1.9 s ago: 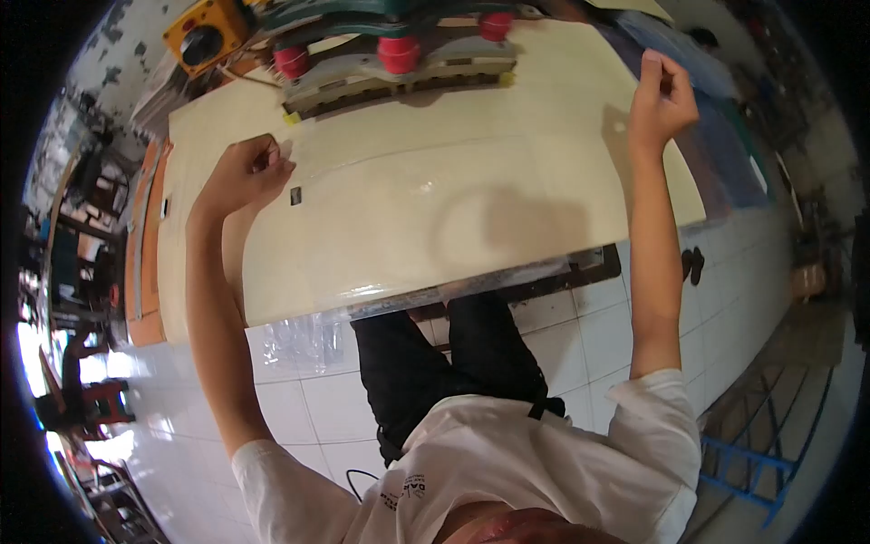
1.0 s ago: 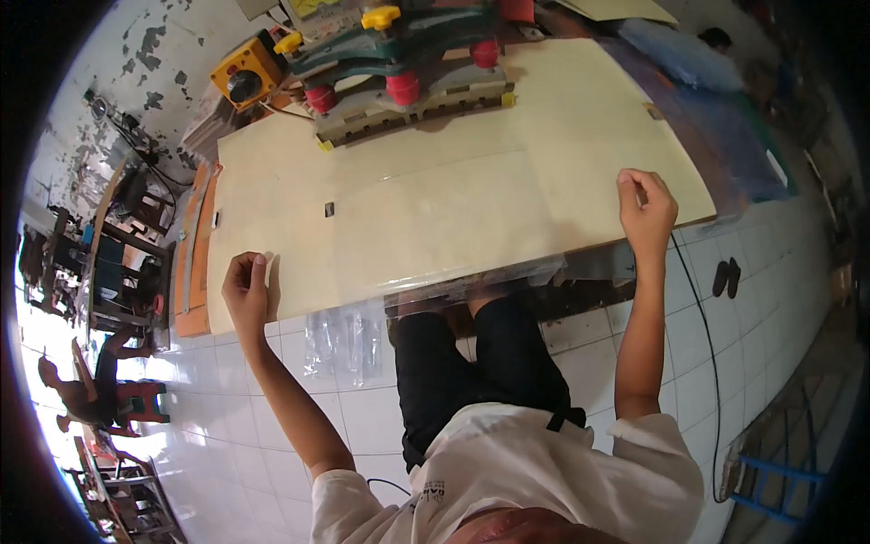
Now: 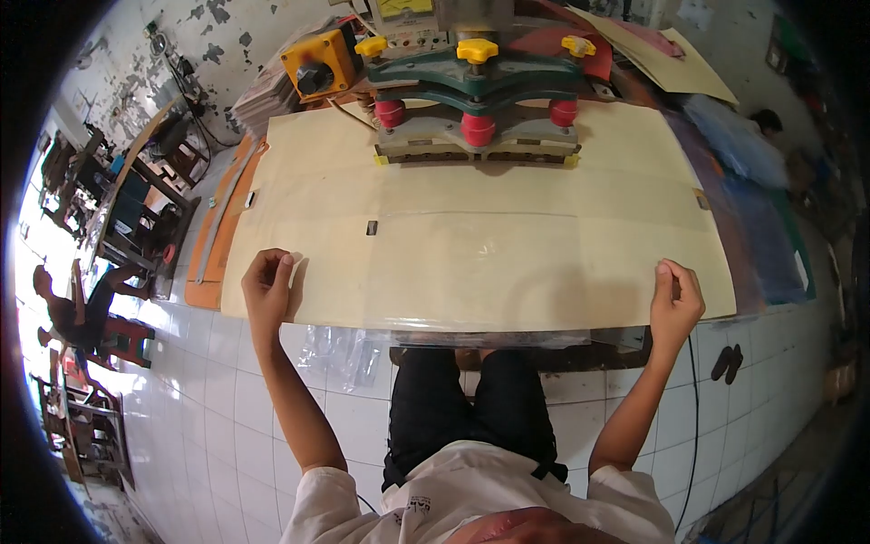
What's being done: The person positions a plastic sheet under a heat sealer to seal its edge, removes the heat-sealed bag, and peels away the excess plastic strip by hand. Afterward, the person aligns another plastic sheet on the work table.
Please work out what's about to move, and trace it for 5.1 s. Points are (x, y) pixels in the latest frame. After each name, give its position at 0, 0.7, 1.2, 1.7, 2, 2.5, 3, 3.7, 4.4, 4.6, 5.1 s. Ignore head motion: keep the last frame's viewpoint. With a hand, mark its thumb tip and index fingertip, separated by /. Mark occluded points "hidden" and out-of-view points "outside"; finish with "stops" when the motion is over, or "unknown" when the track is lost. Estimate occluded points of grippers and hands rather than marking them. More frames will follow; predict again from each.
right hand: (663, 266)/(665, 263) (665, 264)/(665, 262) (665, 266)/(665, 262) (665, 265)/(665, 263) (665, 264)/(666, 263) (665, 265)/(665, 262) (665, 264)/(665, 262) (664, 265)/(665, 262) (662, 266)/(665, 261) (677, 237)/(688, 226) (669, 210)/(697, 208)

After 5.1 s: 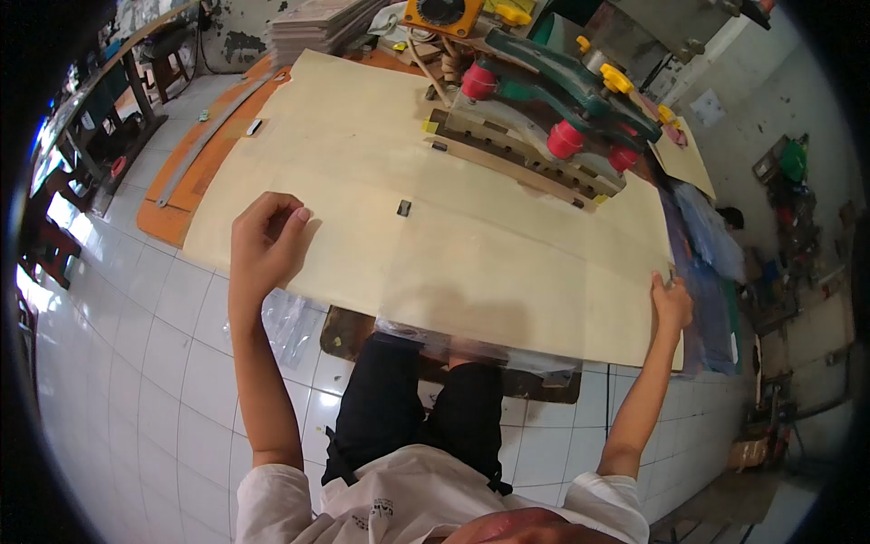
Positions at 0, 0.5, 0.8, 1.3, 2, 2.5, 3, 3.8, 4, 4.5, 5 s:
clear plastic sheet: (496, 258) (495, 263) (491, 261) (504, 263) (514, 265) (513, 279) (514, 283) stops
left hand: (301, 210)/(297, 211) (301, 211)/(298, 211) (301, 209)/(299, 211) (345, 217)/(334, 209) (573, 227)/(575, 220) (580, 231)/(585, 222) (592, 285)/(609, 256) (590, 278)/(603, 247) (590, 277)/(604, 244) unknown
right hand: (652, 274)/(672, 278) (660, 280)/(673, 283) (671, 275)/(677, 273) (671, 273)/(675, 271) (675, 289)/(675, 272) (623, 338)/(623, 321) (611, 355)/(608, 341) (612, 353)/(612, 346) stops

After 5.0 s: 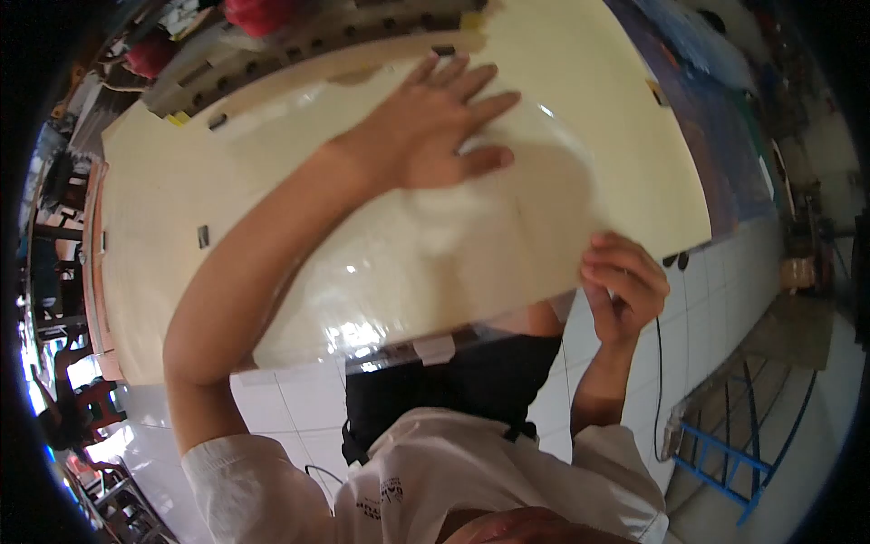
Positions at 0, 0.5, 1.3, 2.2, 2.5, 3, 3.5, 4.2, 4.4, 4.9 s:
clear plastic sheet: (415, 211) (436, 221) (430, 221) (441, 221) (408, 228) (359, 219) (284, 259) (310, 210) (308, 208) (325, 205)
left hand: (496, 154)/(512, 92) (499, 157)/(509, 91) (500, 156)/(509, 91) (504, 152)/(518, 87) (504, 134)/(510, 84) (475, 153)/(443, 141) (146, 191)/(151, 186) (112, 223)/(112, 227) (109, 229)/(109, 231) (113, 228)/(105, 221)
right hand: (588, 273)/(588, 268) (571, 314)/(582, 287) (573, 295)/(583, 299) (576, 294)/(590, 298) (594, 279)/(613, 279) (700, 91)/(699, 91) (374, 174)/(356, 148) (222, 172)/(222, 152) (222, 165)/(218, 141) (225, 162)/(217, 138)

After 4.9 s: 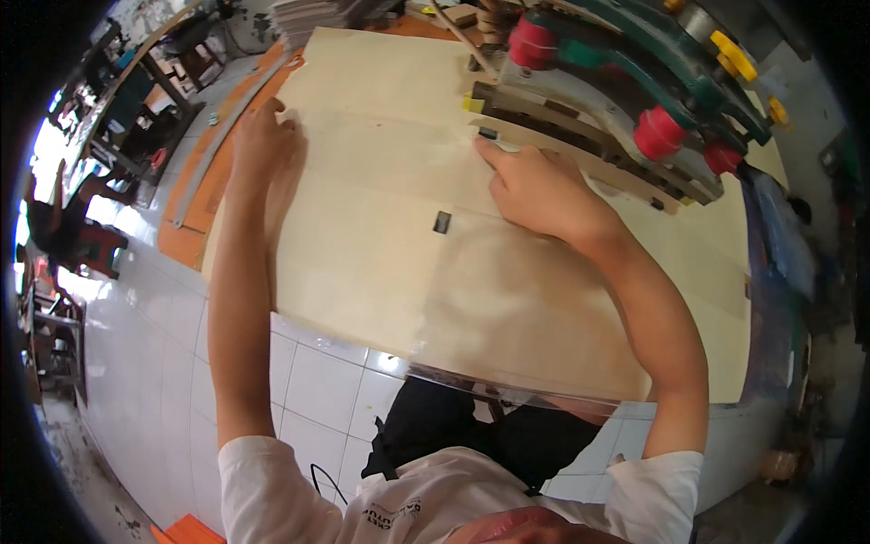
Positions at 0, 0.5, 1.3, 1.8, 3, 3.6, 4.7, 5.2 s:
clear plastic sheet: (541, 265) (539, 262) (539, 259) (549, 268) (528, 274) (501, 279) stops
left hand: (288, 124)/(279, 109) (296, 126)/(288, 109) (283, 101)/(285, 85) (241, 86)/(239, 75) (385, 362)/(396, 366) (387, 358)/(393, 359) (401, 374)/(402, 356) (399, 370)/(401, 357)

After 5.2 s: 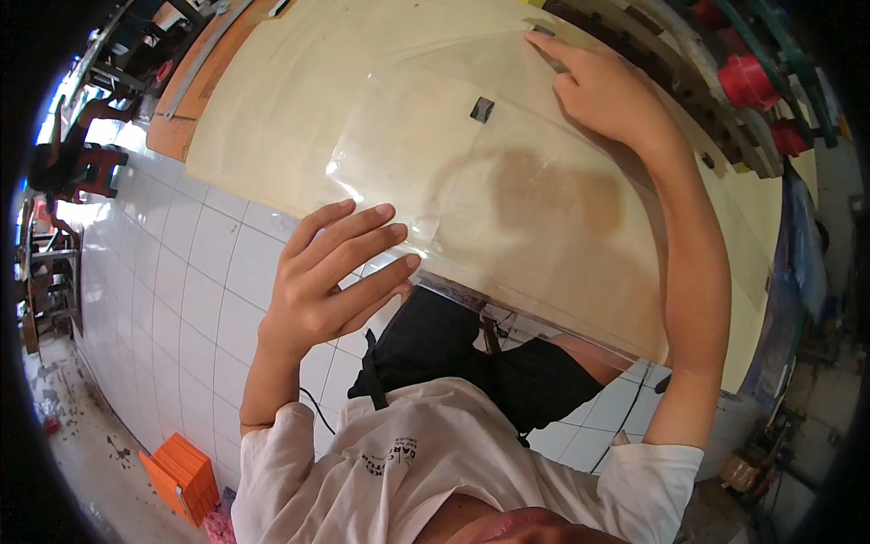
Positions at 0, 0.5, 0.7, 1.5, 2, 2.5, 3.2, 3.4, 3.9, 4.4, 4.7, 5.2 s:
clear plastic sheet: (544, 184) (533, 186) (533, 188) (573, 191) (576, 193) (579, 190) (580, 195) (585, 199) (588, 203) (615, 209) (609, 204) (602, 193)
right hand: (571, 76)/(533, 34) (571, 78)/(531, 36) (570, 78)/(530, 35) (576, 83)/(533, 38) (573, 87)/(531, 44) (568, 78)/(530, 41) (563, 77)/(531, 38) (560, 85)/(544, 57) (598, 167)/(569, 103) (721, 256)/(718, 243) (670, 223)/(673, 222) (657, 216)/(667, 203)

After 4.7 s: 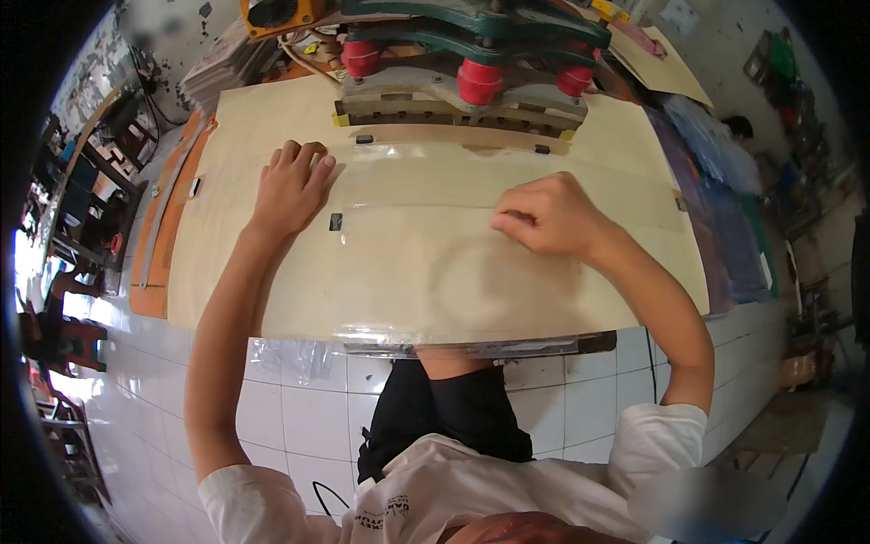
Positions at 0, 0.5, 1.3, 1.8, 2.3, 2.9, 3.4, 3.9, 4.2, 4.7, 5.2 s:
clear plastic sheet: (455, 238) (448, 229) (436, 241) (435, 240) (435, 238) (434, 235) (436, 235) (431, 230) (426, 230) (431, 236) (461, 236)
left hand: (323, 168)/(318, 150) (312, 137)/(304, 136) unknown
right hand: (500, 222)/(507, 220) (494, 224)/(496, 209) (484, 246)/(466, 190) (486, 245)/(469, 190) unknown

